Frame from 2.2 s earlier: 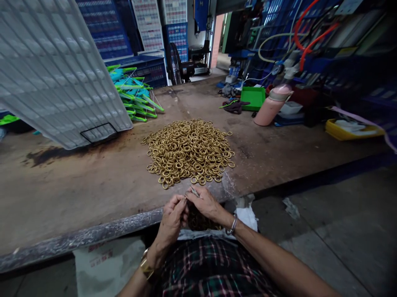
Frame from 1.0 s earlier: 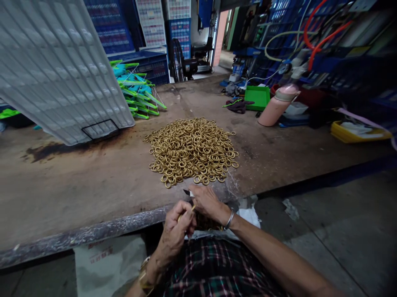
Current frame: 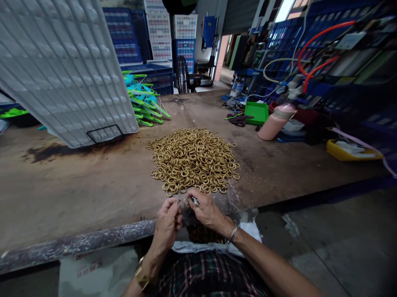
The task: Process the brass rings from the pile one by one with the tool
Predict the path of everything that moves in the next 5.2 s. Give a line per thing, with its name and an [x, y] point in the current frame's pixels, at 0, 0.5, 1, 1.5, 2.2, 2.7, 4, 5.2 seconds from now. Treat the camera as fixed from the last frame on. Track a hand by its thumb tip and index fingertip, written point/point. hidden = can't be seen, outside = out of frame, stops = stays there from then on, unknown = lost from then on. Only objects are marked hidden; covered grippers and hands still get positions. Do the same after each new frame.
small white-handled trimming knife: [194, 200] [196, 202] [196, 199] [191, 210] [186, 191] [189, 192] [211, 216] [214, 224]
small bunch of brass rings: [173, 221] [174, 214] hidden hidden [190, 251] [194, 243] hidden hidden
brass ring: hidden hidden hidden hidden hidden [184, 195] [200, 217] [203, 221]
left hand: [180, 200]/[178, 203] [185, 206]/[185, 210] [187, 206]/[188, 213] [186, 205]/[185, 214] [198, 233]/[200, 239] [196, 228]/[199, 229] [197, 232]/[198, 235] [200, 217]/[202, 220]
right hand: [190, 201]/[185, 199] [188, 200]/[188, 207] [188, 199]/[188, 207] [194, 213]/[187, 211] [188, 194]/[188, 191] [191, 193]/[188, 191] [206, 216]/[200, 214] [209, 222]/[203, 218]

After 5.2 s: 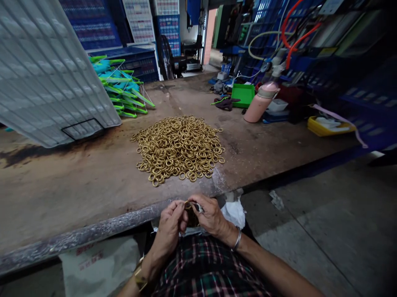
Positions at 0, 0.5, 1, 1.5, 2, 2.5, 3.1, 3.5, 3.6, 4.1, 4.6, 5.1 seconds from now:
small white-handled trimming knife: [198, 207] [199, 204] [193, 209] [192, 210] [194, 184] [184, 207] [190, 189] [195, 179] [195, 179] [197, 179] [193, 184] [192, 188]
brass ring: [187, 205] [188, 208] [188, 208] [187, 210] [179, 208] [176, 203] [184, 215] [175, 206] [175, 206] [172, 212] hidden hidden
brass ring: hidden hidden hidden hidden hidden hidden hidden [189, 175] [189, 175] [190, 177] [184, 197] [182, 197]
left hand: [183, 203]/[186, 205] [189, 208]/[190, 215] [187, 208]/[188, 216] [186, 211]/[187, 220] [180, 207]/[184, 211] [175, 206]/[178, 213] [183, 214]/[185, 223] [176, 205]/[176, 208] [176, 206]/[176, 204] [176, 196]/[174, 208] [185, 200]/[185, 196] [184, 198]/[184, 201]
right hand: [193, 206]/[187, 203] [190, 201]/[189, 209] [194, 211]/[188, 212] [195, 212]/[190, 213] [197, 187]/[192, 181] [187, 209]/[181, 209] [197, 194]/[190, 190] [195, 182]/[194, 175] [194, 181]/[194, 175] [196, 180]/[193, 177] [185, 192]/[185, 192] [183, 191]/[184, 195]

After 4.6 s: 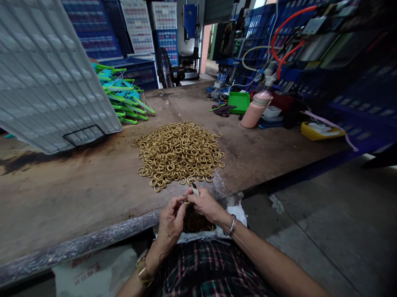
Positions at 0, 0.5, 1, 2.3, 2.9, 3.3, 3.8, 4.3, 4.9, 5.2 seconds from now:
small white-handled trimming knife: [195, 189] [194, 193] [194, 194] [194, 185] [192, 187] [189, 198] [188, 197] [186, 202] stops
brass ring: hidden hidden hidden hidden [190, 181] [182, 199] [180, 202] stops
left hand: [187, 205]/[187, 200] [186, 202]/[186, 206] [182, 203]/[184, 211] [182, 208]/[185, 219] [175, 201]/[174, 205] [178, 198]/[179, 202] [178, 200]/[179, 209] stops
right hand: [187, 196]/[187, 197] [185, 196]/[186, 199] [187, 195]/[187, 202] [198, 189]/[193, 184] [195, 189]/[190, 185] [183, 199]/[181, 199] [180, 197]/[180, 203] [187, 204]/[183, 206] [188, 207]/[183, 208] [189, 208]/[183, 207]

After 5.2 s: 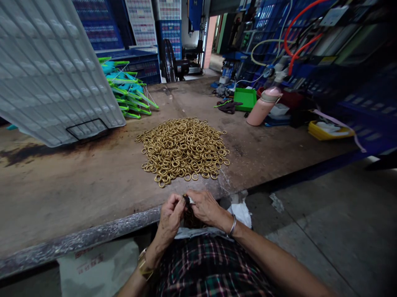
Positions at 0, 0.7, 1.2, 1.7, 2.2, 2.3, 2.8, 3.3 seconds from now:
small white-handled trimming knife: [190, 200] [194, 180] [201, 179] [197, 180] [197, 179] [196, 185] [191, 192] [190, 177]
brass ring: hidden hidden [194, 177] [186, 187] [187, 186] [187, 188] [187, 190] hidden
small bunch of brass rings: hidden [176, 214] [177, 204] hidden hidden hidden hidden [176, 206]
left hand: [184, 198]/[183, 206] [181, 196]/[182, 197] [181, 189]/[180, 192] [185, 188]/[186, 192] [186, 187]/[186, 193] [186, 186]/[186, 193] [188, 191]/[187, 199] [179, 189]/[178, 197]
right hand: [194, 204]/[188, 203] [197, 182]/[196, 177] [195, 179]/[194, 182] [188, 183]/[191, 188] [191, 181]/[190, 187] [192, 186]/[190, 190] [196, 194]/[190, 191] [190, 179]/[192, 176]

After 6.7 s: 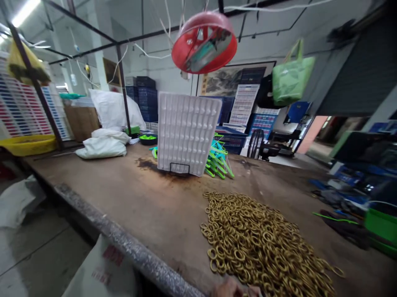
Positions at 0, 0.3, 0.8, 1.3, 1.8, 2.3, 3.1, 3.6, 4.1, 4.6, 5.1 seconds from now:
small white-handled trimming knife: hidden hidden outside outside outside outside [267, 291] outside outside stops
brass ring: hidden hidden hidden hidden hidden hidden hidden [271, 288] outside outside outside

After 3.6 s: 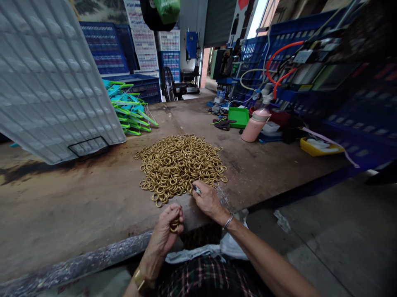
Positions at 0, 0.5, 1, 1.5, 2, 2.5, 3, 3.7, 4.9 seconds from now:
small white-handled trimming knife: [197, 190] [192, 199] [191, 200] [192, 199] [186, 211] [194, 198] [194, 212] [194, 207] [191, 211]
brass ring: [193, 185] [185, 209] [182, 206] [182, 209] [182, 208] [178, 210] hidden hidden hidden
small bunch of brass rings: [174, 225] [172, 218] [172, 217] [172, 220] [173, 223] [173, 227] [169, 224] hidden hidden
left hand: [180, 209]/[179, 209] [183, 211]/[185, 206] [182, 209]/[183, 211] [182, 208]/[182, 215] [182, 207]/[181, 214] [177, 208]/[178, 216] [172, 209]/[173, 210] [185, 206]/[184, 206] [184, 208]/[184, 216]
right hand: [195, 191]/[190, 189] [186, 209]/[185, 209] [185, 202]/[187, 210] [186, 201]/[184, 207] [189, 215]/[183, 213] [198, 200]/[194, 194] [200, 213]/[192, 207] [198, 210]/[192, 206] [191, 213]/[188, 216]

